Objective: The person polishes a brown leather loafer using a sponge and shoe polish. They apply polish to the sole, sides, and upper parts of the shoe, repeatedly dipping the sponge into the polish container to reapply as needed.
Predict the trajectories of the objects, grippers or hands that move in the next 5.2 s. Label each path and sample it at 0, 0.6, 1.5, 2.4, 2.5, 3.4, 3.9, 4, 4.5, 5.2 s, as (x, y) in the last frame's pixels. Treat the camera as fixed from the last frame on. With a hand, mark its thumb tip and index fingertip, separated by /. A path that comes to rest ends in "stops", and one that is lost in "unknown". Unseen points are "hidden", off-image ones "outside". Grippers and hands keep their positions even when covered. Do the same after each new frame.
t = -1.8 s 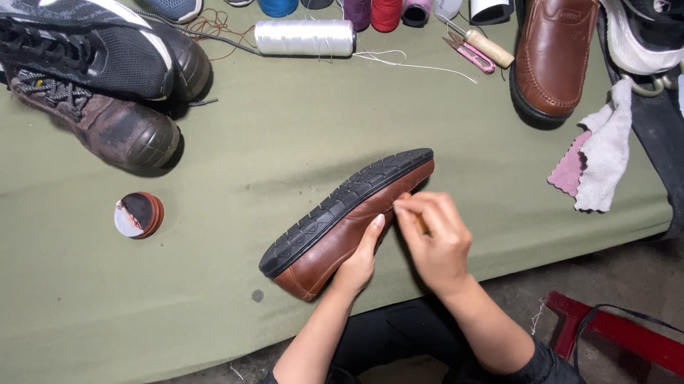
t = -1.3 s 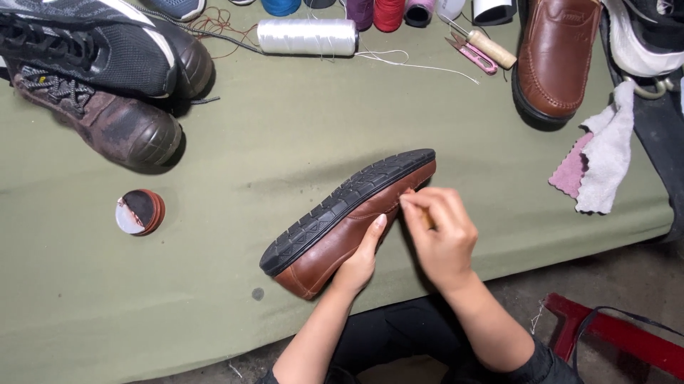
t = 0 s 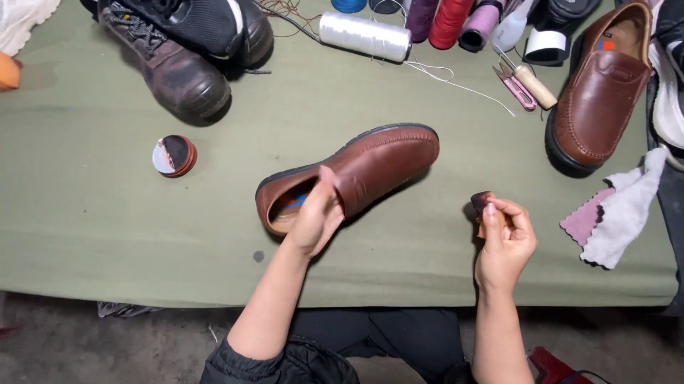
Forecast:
brown leather loafer: (351, 176) (356, 172) (364, 168) stops
orange polish-stained sponge: (483, 211) (481, 210) (396, 222) (424, 163) (407, 172) (401, 193) (400, 191) (387, 186) (389, 192) (311, 149)
left hand: (331, 164)/(369, 161) (350, 184)/(345, 165) (393, 269)/(334, 184) (393, 259)/(334, 189) (393, 258)/(334, 190) (393, 259)/(337, 188) (392, 259)/(336, 187) (392, 259)/(337, 188) (393, 259)/(336, 190) (444, 299)/(441, 242)
right hand: (490, 206)/(492, 206) (480, 204)/(486, 203) (384, 227)/(387, 213) (416, 167)/(422, 155) (393, 183)/(404, 159) (397, 197)/(393, 193) (396, 188)/(395, 186) (383, 186)/(382, 183) (387, 192)/(384, 191) (310, 151)/(312, 155)

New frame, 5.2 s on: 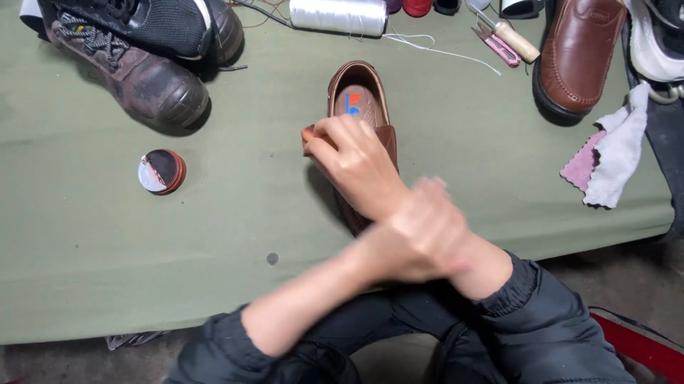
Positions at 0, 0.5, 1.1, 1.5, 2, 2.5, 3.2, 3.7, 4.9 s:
brown leather loafer: (366, 144) (366, 144) (366, 144) (366, 144) (386, 152) (379, 145) (358, 167) (374, 155) (374, 151)
orange polish-stained sponge: (311, 138) (312, 149) (388, 160) (429, 166) (434, 170) (424, 169) (434, 168) (401, 187) (374, 183)
left hand: (472, 263)/(457, 208) (431, 250)/(427, 208) (356, 150)/(357, 123) (320, 179)/(305, 165) (373, 172)/(348, 141) (370, 161)/(358, 154) (347, 234)/(311, 189) (350, 216)/(326, 176) (349, 215)/(327, 174)
right hand: (310, 140)/(312, 144) (311, 157)/(320, 162) (337, 165)/(340, 166) (439, 155)/(436, 145) (445, 161)/(437, 149) (437, 159)/(427, 144) (440, 169)/(435, 150) (379, 194)/(389, 167) (364, 197)/(362, 168)

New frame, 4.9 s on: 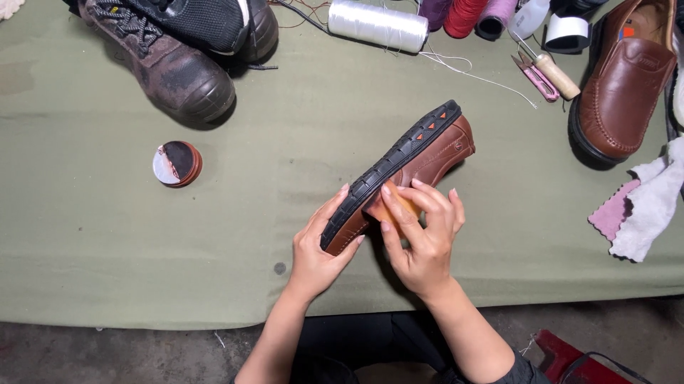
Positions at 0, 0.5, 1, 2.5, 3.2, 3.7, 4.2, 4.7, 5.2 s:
brown leather loafer: (398, 175) (398, 175) (397, 175) (400, 174) (403, 174) (398, 170) (360, 171) stops
orange polish-stained sponge: (393, 209) (398, 202) (396, 198) (476, 168) (436, 188) (488, 181) (481, 179) stops
left hand: (362, 237)/(345, 192) (361, 237)/(346, 192) (361, 236)/(345, 191) (361, 232)/(345, 191) (363, 235)/(346, 189) (363, 229)/(340, 184) (320, 225)/(301, 177) (357, 217)/(321, 125) (351, 226)/(340, 163)
right hand: (382, 221)/(383, 191) (387, 218)/(400, 200) (384, 218)/(383, 194) (481, 186)/(467, 191) (421, 199)/(427, 179) (479, 186)/(491, 173) (473, 186)/(488, 173) (475, 185)/(488, 169) (475, 186)/(497, 162)

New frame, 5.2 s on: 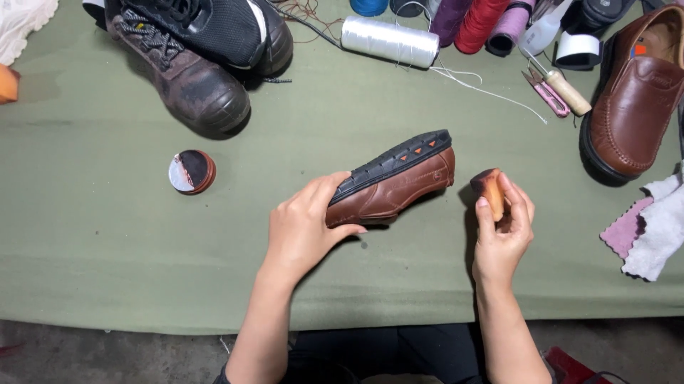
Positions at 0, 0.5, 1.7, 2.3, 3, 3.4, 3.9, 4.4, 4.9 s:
brown leather loafer: (374, 186) (378, 188) (382, 187) (378, 184) (377, 181) (375, 180) (391, 182) stops
orange polish-stained sponge: (488, 193) (450, 193) (407, 215) (406, 197) (393, 206) (423, 215) (449, 184) stops
left hand: (359, 237)/(350, 175) (365, 237)/(354, 181) (345, 242)/(352, 175) (347, 238)/(349, 173) (347, 236)/(348, 169) (345, 235)/(347, 168) (369, 240)/(348, 177) (370, 241)/(347, 180) (348, 225)/(346, 184)
right hand: (483, 200)/(506, 177) (441, 197)/(454, 176) (404, 230)/(390, 221) (406, 217)/(397, 200) (394, 222)/(384, 210) (423, 229)/(408, 216) (409, 221)/(411, 215) (387, 217)/(386, 217) (373, 238)/(364, 208)

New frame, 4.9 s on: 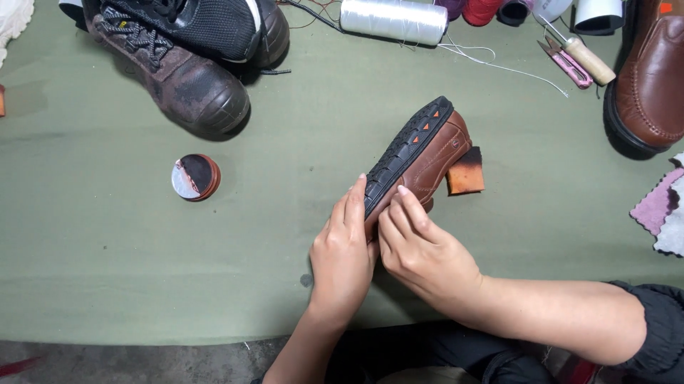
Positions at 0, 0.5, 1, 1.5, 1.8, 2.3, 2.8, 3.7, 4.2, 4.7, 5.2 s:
brown leather loafer: (406, 173) (407, 174) (407, 174) (408, 174) (408, 174) (406, 175) (407, 179) (386, 202) (421, 183) (423, 192) (428, 195)
orange polish-stained sponge: (465, 172) (465, 172) (465, 172) (465, 172) (465, 172) (465, 172) (520, 165) (424, 213) (478, 196) (464, 212) (431, 235)
left hand: (365, 222)/(361, 180) (389, 237)/(362, 181) (387, 237)/(362, 178) (385, 236)/(363, 179) (388, 234)/(362, 182) (386, 235)/(363, 179) (386, 236)/(365, 182) (382, 251)/(344, 193) (414, 232)/(374, 183) (406, 227)/(380, 192) (399, 224)/(383, 187)
right hand: (395, 236)/(384, 205) (420, 211)/(432, 213) (406, 224)/(404, 223) (403, 224)/(402, 215) (486, 170)/(516, 169) (479, 182)/(505, 150) (523, 181)/(536, 157) (440, 211)/(432, 194) (460, 202)/(484, 169) (457, 219)/(461, 192) (422, 244)/(427, 228)

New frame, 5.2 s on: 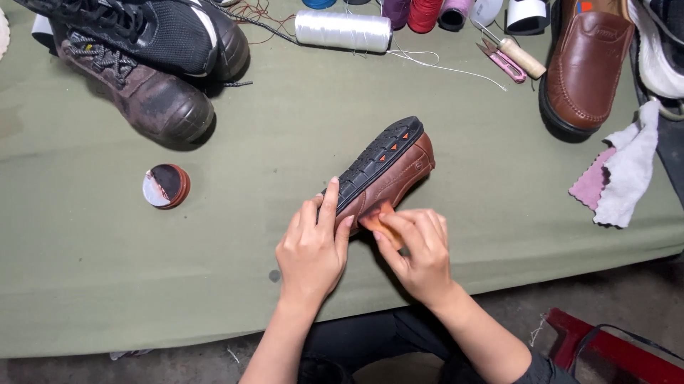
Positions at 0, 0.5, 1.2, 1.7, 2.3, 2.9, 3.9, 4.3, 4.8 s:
brown leather loafer: (374, 186) (371, 186) (353, 179) (344, 150) (336, 147) stops
orange polish-stained sponge: (383, 224) (376, 226) (464, 187) (463, 183) (453, 180) (452, 182) (354, 208) (348, 223) (343, 224)
round shoe polish tin: (166, 186) (166, 186) (166, 186) (166, 186) (166, 186) (212, 197) (329, 213) (324, 223) (318, 227)
left hand: (350, 215)/(334, 182) (344, 213)/(333, 178) (345, 222)/(319, 161) (339, 175)/(306, 149) (187, 217)/(110, 201) (234, 219)/(156, 186) (333, 228)/(309, 191) (322, 241)/(304, 203) (323, 246)/(294, 209)
right hand: (377, 233)/(379, 218) (369, 234)/(372, 221) (477, 192)/(477, 173) (473, 190)/(480, 168) (461, 189)/(473, 166) (462, 192)/(473, 170) (365, 221)/(348, 212) (357, 226)/(335, 221) (355, 236)/(338, 229)

